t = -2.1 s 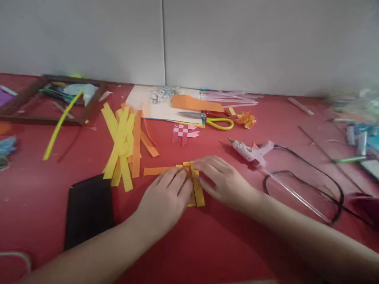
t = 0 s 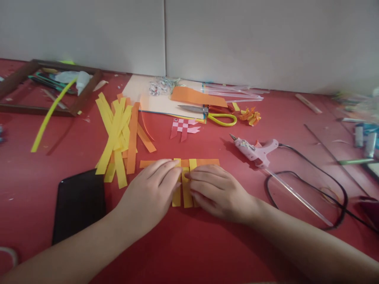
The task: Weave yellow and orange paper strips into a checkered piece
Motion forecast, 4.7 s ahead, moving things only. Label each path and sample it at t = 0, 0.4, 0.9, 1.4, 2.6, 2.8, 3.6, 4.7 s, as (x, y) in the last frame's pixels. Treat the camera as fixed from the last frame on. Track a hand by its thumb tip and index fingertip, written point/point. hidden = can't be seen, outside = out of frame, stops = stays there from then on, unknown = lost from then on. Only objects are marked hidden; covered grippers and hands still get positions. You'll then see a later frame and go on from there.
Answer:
left hand: (174, 180)/(180, 169) (167, 184)/(185, 166) (173, 198)/(189, 174) (173, 196)/(188, 171) (189, 198)/(189, 186) (191, 200)/(189, 184) (191, 197)/(180, 169) (192, 198)/(181, 170)
right hand: (196, 191)/(189, 188) (190, 222)/(178, 207) (192, 220)/(177, 210) (192, 221)/(180, 209) (183, 162)/(184, 161) (184, 161)/(184, 160) (187, 159)/(183, 162) (196, 190)/(183, 181)

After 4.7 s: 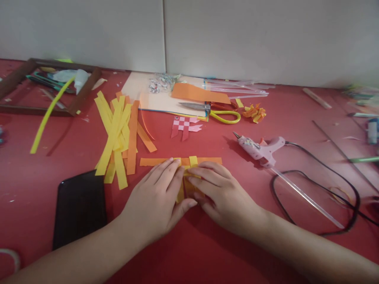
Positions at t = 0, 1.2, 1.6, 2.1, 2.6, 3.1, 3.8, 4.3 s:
left hand: (195, 200)/(182, 170) (174, 186)/(183, 167) (175, 188)/(183, 168) (178, 188)/(184, 168) (183, 187)/(186, 169) stops
right hand: (198, 191)/(185, 182) (196, 191)/(186, 178) (193, 191)/(187, 179) (201, 178)/(192, 170) (199, 176)/(191, 166) (199, 177)/(189, 167) (199, 177)/(184, 165) (199, 179)/(183, 164)

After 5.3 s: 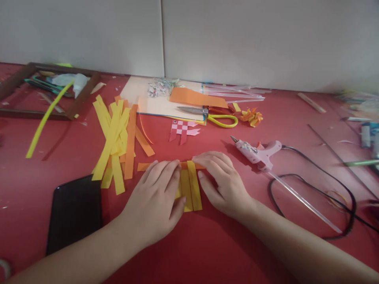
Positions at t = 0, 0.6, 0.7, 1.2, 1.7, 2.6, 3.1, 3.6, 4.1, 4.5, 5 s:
orange paper strip: (131, 141) (131, 141) (131, 141) (131, 141) (131, 141) (131, 141) (131, 141) (131, 141) (131, 140) (131, 136) (104, 107)
left hand: (181, 194)/(181, 170) (181, 194)/(183, 171) (181, 194)/(183, 173) (183, 195)/(186, 175) (184, 195)/(187, 172) (172, 178)/(181, 171) (126, 136)/(126, 135) (121, 134)/(111, 131) (139, 134)/(127, 140) (131, 132)/(123, 139) (106, 104)/(107, 102)

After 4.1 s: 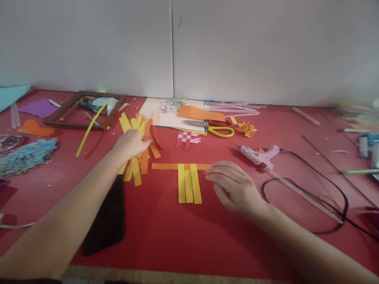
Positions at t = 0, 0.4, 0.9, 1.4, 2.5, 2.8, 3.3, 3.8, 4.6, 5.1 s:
orange paper strip: (146, 146) (147, 143) (133, 122) (175, 205) (166, 173) (166, 173) (168, 173) (177, 173) (182, 172) (183, 172)
left hand: (152, 142)/(143, 146) (146, 140)/(140, 145) (134, 120)/(134, 119) (190, 202)/(184, 201) (180, 174)/(176, 175) (176, 171)/(176, 174) (179, 174)/(179, 175) stops
right hand: (217, 181)/(206, 181) (219, 178)/(208, 178) (218, 178)/(207, 178) (216, 178)/(208, 169) (203, 176)/(201, 176) (204, 175)/(202, 175) (205, 176)/(200, 176) (203, 177)/(198, 177) (203, 177)/(196, 175) (202, 177)/(195, 174)

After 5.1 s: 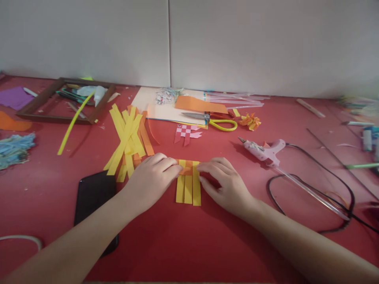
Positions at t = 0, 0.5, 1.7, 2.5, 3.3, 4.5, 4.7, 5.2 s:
orange paper strip: (183, 170) (181, 171) (168, 175) (165, 173) (162, 172) (164, 179) (167, 179) (172, 176)
left hand: (175, 173)/(179, 170) (178, 172)/(178, 170) (170, 170)/(173, 170) (162, 168)/(167, 169) (157, 165)/(165, 169) (158, 171)/(163, 177) (161, 172)/(167, 176) (169, 171)/(171, 172)
right hand: (204, 175)/(196, 173) (204, 175)/(197, 172) (200, 179)/(196, 170) (199, 182)/(195, 169) (187, 208)/(190, 197) (197, 183)/(192, 186) (198, 183)/(191, 184) (192, 200)/(189, 185)

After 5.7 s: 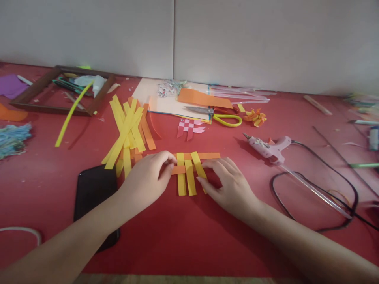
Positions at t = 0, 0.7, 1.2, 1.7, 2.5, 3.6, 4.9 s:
orange paper strip: (174, 170) (175, 169) (178, 170) (180, 167) (179, 168) (171, 161) (143, 165)
left hand: (171, 165)/(173, 165) (172, 166)/(173, 165) (180, 171)/(178, 171) (181, 169)/(178, 169) (181, 168)/(181, 167) (179, 165)/(183, 162) (186, 171)/(195, 163)
right hand: (203, 176)/(202, 169) (203, 177)/(201, 169) (204, 177)/(202, 170) (203, 178)/(199, 168) (208, 172)/(201, 163) (205, 176)/(195, 158) (209, 165)/(208, 159)

